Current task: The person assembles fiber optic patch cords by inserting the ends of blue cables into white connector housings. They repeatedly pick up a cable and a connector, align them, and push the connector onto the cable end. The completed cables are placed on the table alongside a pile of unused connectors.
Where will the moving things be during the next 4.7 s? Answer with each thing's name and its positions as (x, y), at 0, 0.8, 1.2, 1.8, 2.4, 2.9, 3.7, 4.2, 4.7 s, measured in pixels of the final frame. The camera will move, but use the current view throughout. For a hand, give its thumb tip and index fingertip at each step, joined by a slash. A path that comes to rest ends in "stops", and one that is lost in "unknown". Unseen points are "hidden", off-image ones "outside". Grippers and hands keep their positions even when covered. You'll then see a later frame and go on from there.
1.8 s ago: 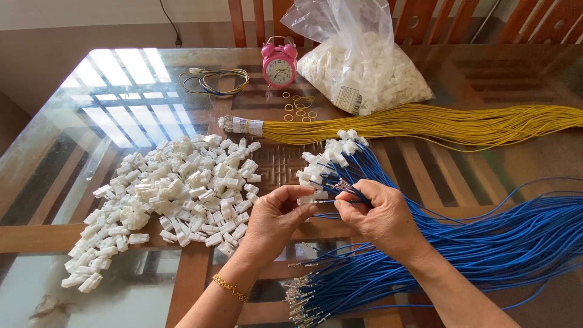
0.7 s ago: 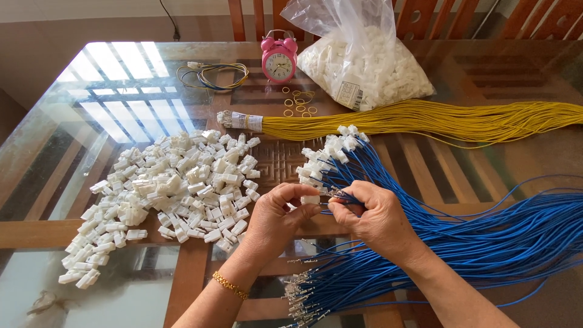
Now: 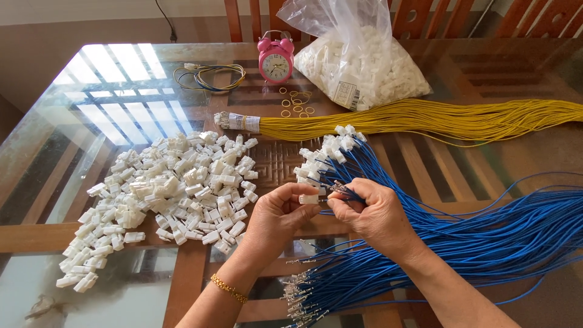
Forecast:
bunch of blue cables with metal tips: (352, 194) (349, 199) (346, 198) (337, 195) (333, 193) (331, 199) (348, 191) stops
white plastic connector: (309, 199) (311, 199) (312, 197) (289, 203) (289, 203) hidden hidden hidden hidden
white plastic connector: hidden hidden hidden hidden hidden (312, 190) (299, 189) (307, 197) (307, 199)
left hand: (318, 210)/(316, 192) (325, 212)/(323, 193) (324, 209)/(322, 185) (251, 208)/(255, 195) (286, 193)/(279, 182) (319, 197)/(317, 203) (302, 194)/(304, 180) (314, 206)/(315, 188) (315, 206)/(317, 189)
right hand: (328, 204)/(331, 203) (326, 204)/(331, 210) (327, 197)/(328, 202) (328, 202)/(323, 205) (326, 202)/(319, 209) (326, 211)/(318, 208) (333, 195)/(334, 206) (335, 199)/(344, 211) (333, 202)/(343, 213)

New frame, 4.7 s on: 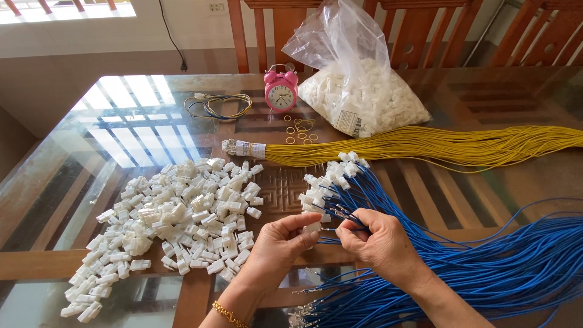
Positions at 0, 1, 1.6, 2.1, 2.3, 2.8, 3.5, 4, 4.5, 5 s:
bunch of blue cables with metal tips: (355, 220) (352, 228) (357, 221) (355, 230) (359, 224) (356, 223) (353, 228) (348, 231) (342, 220) (337, 219)
white plastic connector: (312, 227) (315, 231) (306, 227) (309, 224) (310, 223) (312, 225) (318, 228) (322, 229) (300, 226) (300, 226)
left hand: (320, 234)/(322, 217) (324, 239)/(326, 224) (315, 230)/(317, 219) (315, 229)/(317, 227) (306, 222)/(315, 215) (307, 223)/(313, 218) (312, 226)/(318, 220) (317, 228)/(321, 221) (259, 204)/(265, 198) (256, 222)/(255, 217)
right hand: (339, 230)/(348, 242) (336, 232)/(358, 249) (340, 229)/(344, 239) (336, 231)/(339, 242) (339, 228)/(345, 238) (340, 233)/(349, 243) (334, 232)/(334, 231) (332, 235)/(333, 240) (337, 231)/(335, 219) (334, 230)/(330, 232)

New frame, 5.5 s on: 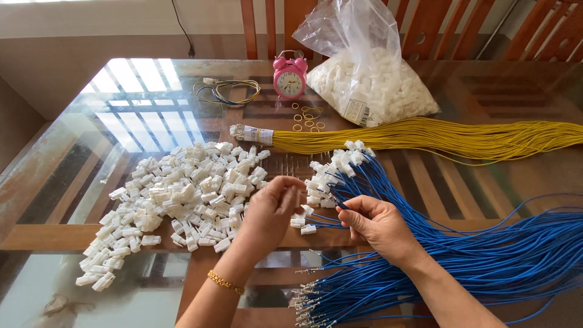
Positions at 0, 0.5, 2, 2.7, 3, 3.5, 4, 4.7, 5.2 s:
bunch of blue cables with metal tips: (343, 206) (342, 206) (364, 206) (371, 202) (369, 204) (364, 207) stops
left hand: (293, 190)/(304, 187) (317, 199)/(323, 200) (323, 202)/(327, 202) (326, 218)/(321, 200) (325, 215)/(324, 198) (327, 217)/(329, 204) (329, 216)/(332, 204) (331, 215)/(335, 201) (330, 220)/(332, 203)
right hand: (336, 214)/(333, 218) (341, 212)/(338, 211) (343, 209)/(346, 213) (353, 210)/(352, 213) (350, 215)/(349, 215) (346, 215)/(344, 214) (343, 216)/(341, 215) stops

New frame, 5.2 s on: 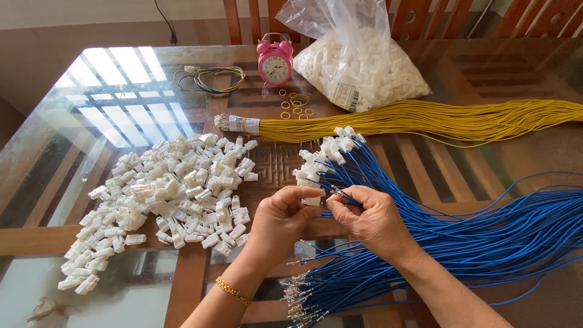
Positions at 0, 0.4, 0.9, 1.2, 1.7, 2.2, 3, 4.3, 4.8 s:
bunch of blue cables with metal tips: (349, 199) (345, 199) (347, 201) (346, 200) (348, 199) (361, 191) (349, 201) (346, 205) (345, 206)
left hand: (318, 210)/(319, 193) (320, 204)/(323, 189) (317, 199)/(321, 186) (315, 201)/(318, 187) (320, 203)/(323, 191) (308, 196)/(310, 187) (316, 202)/(318, 190) stops
right hand: (327, 204)/(326, 204) (326, 205)/(326, 202) (325, 206)/(327, 204) (328, 205)/(326, 203) (328, 205)/(327, 203) (340, 194)/(344, 203) (333, 205)/(335, 207) (332, 207)/(331, 211) (330, 208)/(326, 205)

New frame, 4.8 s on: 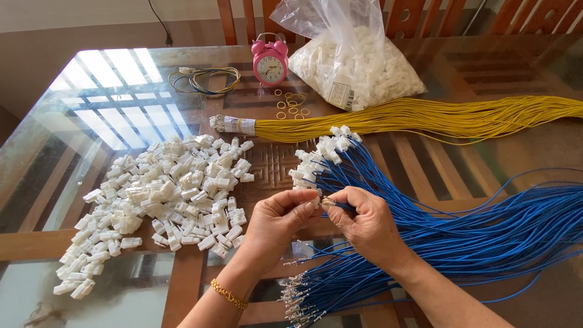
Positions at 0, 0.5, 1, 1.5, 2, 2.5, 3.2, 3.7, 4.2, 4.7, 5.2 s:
bunch of blue cables with metal tips: (343, 206) (342, 207) (342, 205) (344, 204) (352, 199) (352, 199) (350, 205) (351, 204) (348, 209) stops
white plastic connector: (314, 202) (315, 199) (312, 198) (311, 200) (305, 195) (309, 198) (308, 198) (311, 199) (312, 202) stops
left hand: (314, 205)/(318, 194) (311, 203)/(315, 192) (308, 201)/(312, 189) (309, 202)/(310, 192) (300, 196)/(307, 188) (307, 197)/(312, 191) (303, 200)/(309, 186) (308, 203)/(311, 187) (315, 209)/(317, 194) (315, 208)/(321, 195) (312, 206)/(316, 192)
right hand: (327, 208)/(323, 205) (325, 209)/(320, 205) (326, 207)/(326, 210) (326, 206)/(324, 210) (332, 200)/(333, 207) (332, 200)/(335, 206) (337, 209)/(341, 212) (338, 207)/(343, 211) (332, 211)/(331, 209) stops

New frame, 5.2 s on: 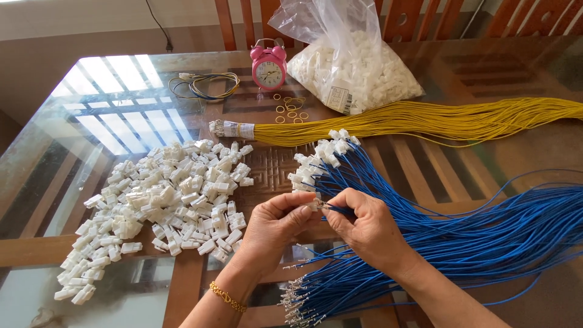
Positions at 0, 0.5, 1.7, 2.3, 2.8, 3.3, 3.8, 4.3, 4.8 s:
bunch of blue cables with metal tips: (343, 210) (352, 194) (327, 203) (353, 195) (350, 198) (358, 194) (355, 198) stops
white plastic connector: (314, 205) (288, 206) hidden hidden hidden hidden hidden hidden hidden
left hand: (310, 210)/(314, 196) (287, 173)/(292, 170) (313, 196)/(316, 198) (303, 191)/(311, 188) (316, 200)/(320, 198) (296, 189)/(307, 178) (300, 190)/(305, 181) (312, 202)/(315, 186) (302, 197)/(308, 181)
right hand: (325, 212)/(327, 214) (340, 199)/(328, 189) (324, 211)/(314, 210) (333, 200)/(332, 200) (332, 205)/(330, 201) (340, 196)/(337, 198) (336, 199)/(335, 203) (333, 204)/(331, 203) (335, 200)/(337, 210)

